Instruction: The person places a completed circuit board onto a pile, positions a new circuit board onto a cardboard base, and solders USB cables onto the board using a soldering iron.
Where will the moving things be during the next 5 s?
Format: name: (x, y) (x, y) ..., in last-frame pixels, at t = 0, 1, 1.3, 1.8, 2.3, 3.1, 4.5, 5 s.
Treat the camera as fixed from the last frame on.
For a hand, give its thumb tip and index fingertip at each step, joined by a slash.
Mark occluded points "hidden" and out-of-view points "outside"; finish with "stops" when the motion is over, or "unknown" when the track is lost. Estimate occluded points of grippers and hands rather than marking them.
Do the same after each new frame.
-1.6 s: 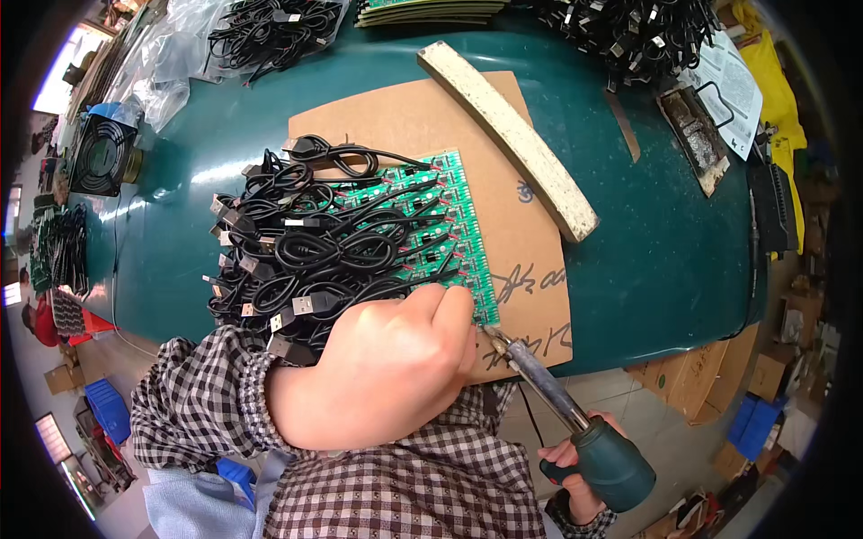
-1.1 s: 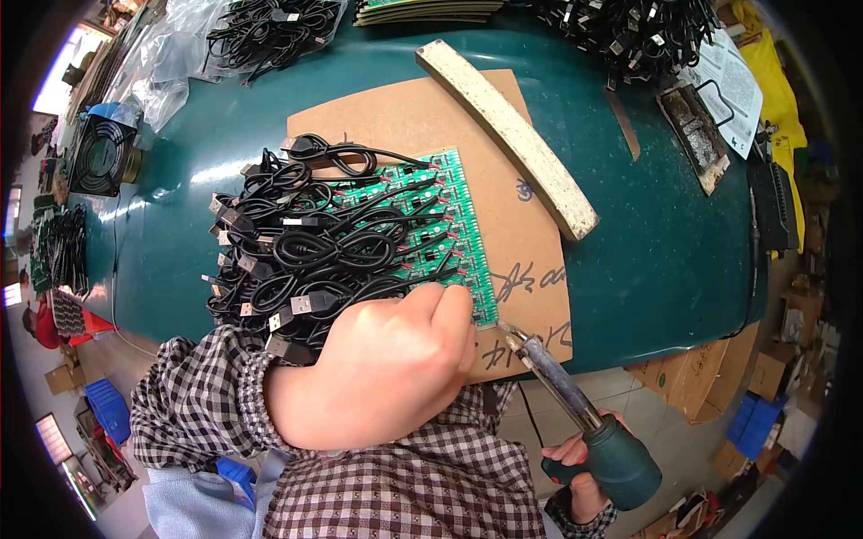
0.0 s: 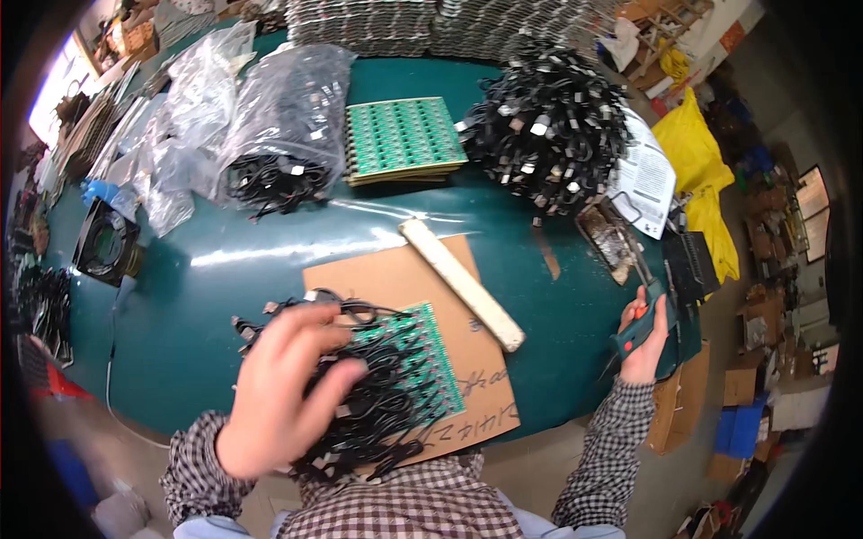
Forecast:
circuit board with attached black USB cables: (371, 384) (359, 394) (348, 396) (302, 324) (569, 121) (561, 102) stops
left hand: (360, 375)/(346, 343) (394, 345)/(362, 323) (324, 358)/(324, 347) (212, 272)/(215, 266) (550, 77)/(536, 2) (550, 11)/(511, 5) (367, 135)/(352, 159) (367, 148)/(354, 167)
right hand: (663, 297)/(643, 288) (482, 320)/(495, 287) (500, 397)/(508, 342) (341, 473)/(345, 400) (652, 176)/(629, 153) (625, 81)/(642, 106) (440, 138)/(445, 155) (430, 129)/(435, 147)

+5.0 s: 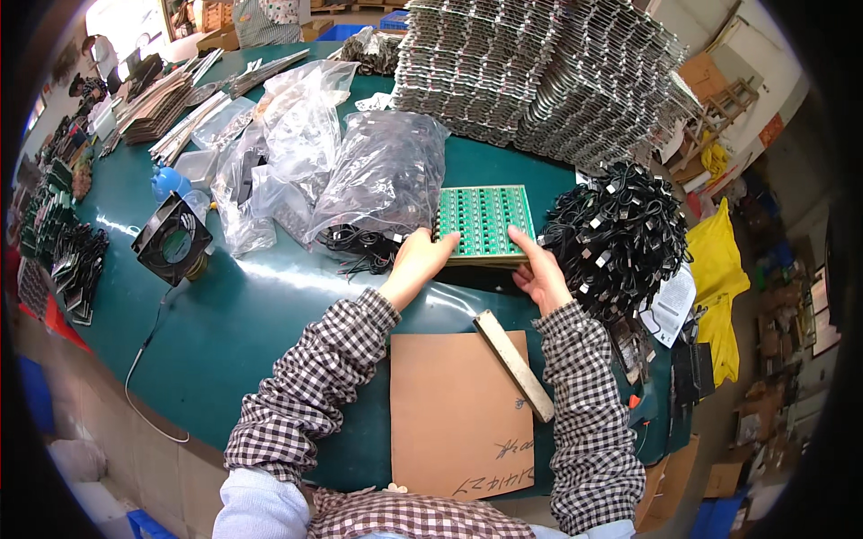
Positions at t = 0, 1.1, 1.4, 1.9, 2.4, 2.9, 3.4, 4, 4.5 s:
stack of green circuit boards: (484, 224) (329, 325) (309, 291) (323, 306) (329, 288) (301, 303) (397, 270) (491, 223) (480, 233)
left hand: (454, 234)/(433, 243) (309, 331)/(309, 318) (292, 293)/(289, 288) (302, 305)/(300, 302) (306, 291)/(302, 286) (276, 321)/(277, 311) (355, 294)/(337, 256) (476, 226)/(461, 217) (464, 240)/(438, 231)
right hand: (512, 232)/(508, 244) (367, 352)/(373, 346) (334, 312)/(338, 318) (343, 333)/(362, 339) (347, 316)/(359, 323) (333, 332)/(341, 320) (433, 325)/(439, 293) (516, 249)/(510, 249) (497, 260)/(506, 253)

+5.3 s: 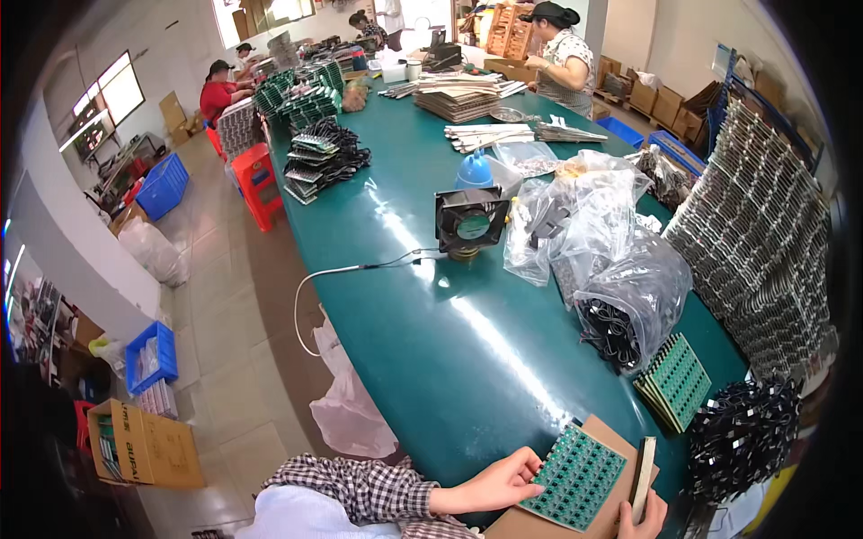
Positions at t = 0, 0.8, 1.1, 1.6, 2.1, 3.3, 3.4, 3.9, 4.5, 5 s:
long cream-colored bar: (643, 480) (621, 500) (620, 496) (625, 491) (617, 494) (614, 487) (613, 487) (614, 487) (611, 496) (611, 496)
left hand: (548, 488)/(543, 470) (550, 477)/(543, 466) (552, 476)/(547, 464) (547, 474)/(547, 458) (543, 477)/(543, 458) (547, 479)/(547, 456) (546, 480)/(545, 458) (547, 479)/(540, 471) (538, 462)/(538, 447) (585, 349)/(588, 338)
right hand: (630, 502)/(652, 489) (599, 524)/(624, 517) (600, 519)/(622, 512) (603, 516)/(625, 509) (596, 519)/(621, 511) (590, 510)/(622, 502) (590, 510)/(621, 502) (591, 510)/(618, 503) outside outside

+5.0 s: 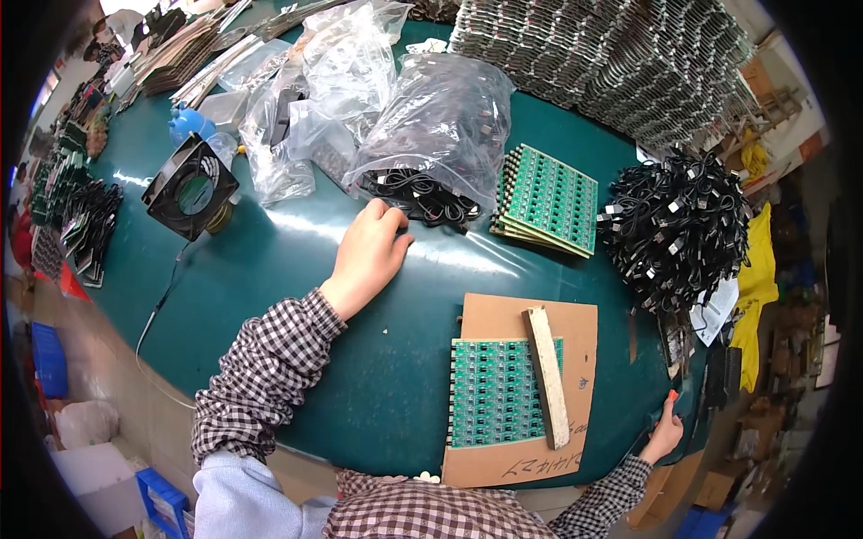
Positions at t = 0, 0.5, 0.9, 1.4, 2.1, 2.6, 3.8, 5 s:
green soldering gun: (678, 396) (750, 478) (682, 443) (674, 436) (674, 399) (674, 399) (672, 403) hidden
long cream-colored bar: (547, 377) (547, 377) (552, 384) (557, 377) (562, 369) (565, 355) (567, 368) (567, 368)
left hand: (406, 235)/(401, 222) (503, 301)/(523, 281) (538, 346)/(561, 337) (547, 333)/(573, 321) (455, 378)/(446, 340) (453, 367)/(451, 338) (389, 332)/(393, 316) (407, 221)/(404, 206)
right hand: (670, 399)/(661, 422) (743, 469)/(745, 459) (669, 443)/(671, 431) (660, 443)/(664, 429) (646, 407)/(647, 412) (563, 393)/(583, 370) (671, 410)/(662, 424) (775, 470)/(782, 451)

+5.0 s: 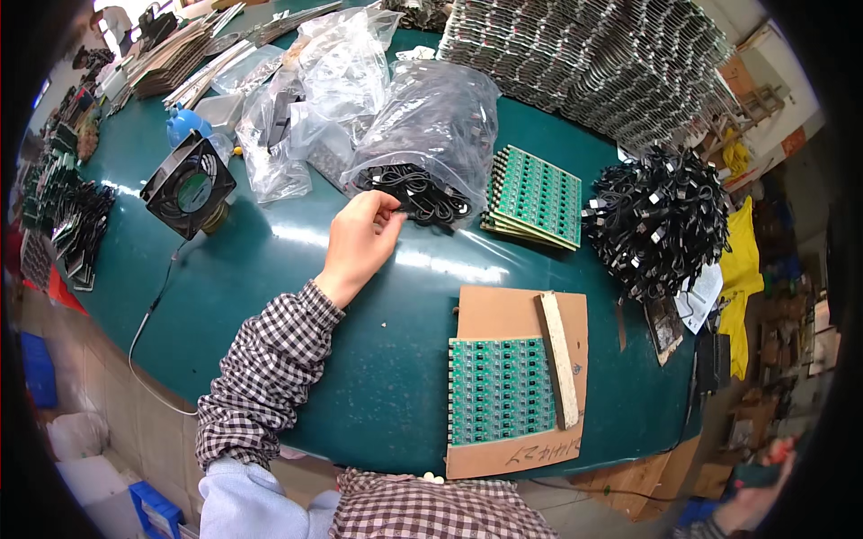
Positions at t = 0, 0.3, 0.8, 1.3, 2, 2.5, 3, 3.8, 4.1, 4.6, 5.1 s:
green soldering gun: hidden (705, 399) (675, 396) (624, 333) (582, 356) (570, 340) (576, 354) (587, 359) (582, 384) (567, 409) (558, 419)
coiled black USB cable: hidden (421, 202) (438, 219) (430, 322) (466, 356) (489, 376) (498, 382) (407, 362) (423, 341) stops
left hand: (394, 220)/(391, 205) (398, 197)/(401, 192) (426, 194)/(428, 182) (473, 328)/(475, 319) (506, 380)/(504, 371) (490, 381)/(488, 379) (505, 387)/(498, 388) (431, 365)/(430, 356) (447, 347)/(440, 344) (451, 349)/(442, 343) unknown
right hand: (776, 439)/(780, 421) (693, 408)/(691, 386) (660, 414)/(655, 391) (585, 369)/(588, 338) (532, 363)/(548, 342) (515, 367)/(529, 349) (514, 391)/(535, 366) (584, 407)/(568, 387) (583, 432)/(572, 396) (562, 455)/(553, 433) (547, 464)/(538, 451)

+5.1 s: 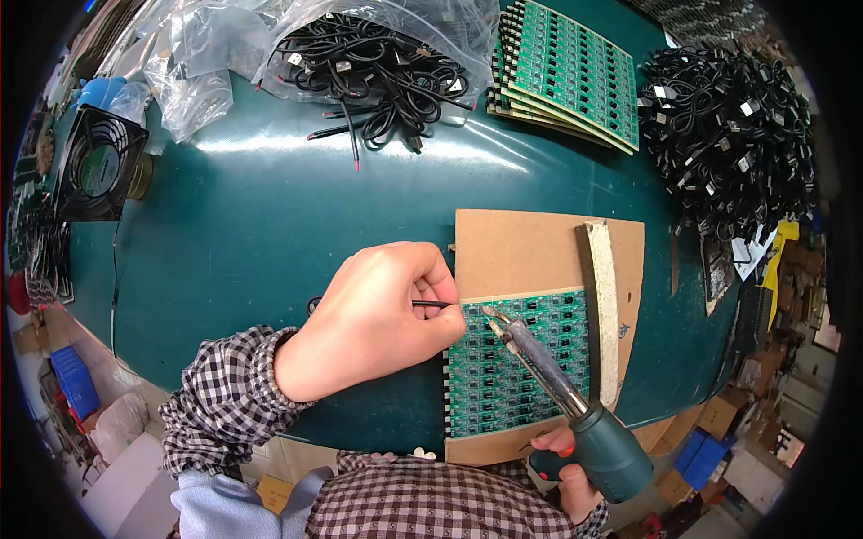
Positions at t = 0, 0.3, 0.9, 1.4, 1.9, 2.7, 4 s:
green soldering gun: (593, 429) (585, 431) (606, 419) (608, 401) (609, 423) (590, 435) (580, 434)
coiled black USB cable: (416, 306) (416, 308) (321, 312) (327, 317) (420, 298) (416, 307) (416, 309)
right hand: (568, 468)/(561, 434) (559, 465)/(562, 434) (566, 450)/(558, 430) (574, 462)/(568, 440) (570, 456)/(568, 433) (560, 465)/(565, 435) (536, 458)/(560, 420)

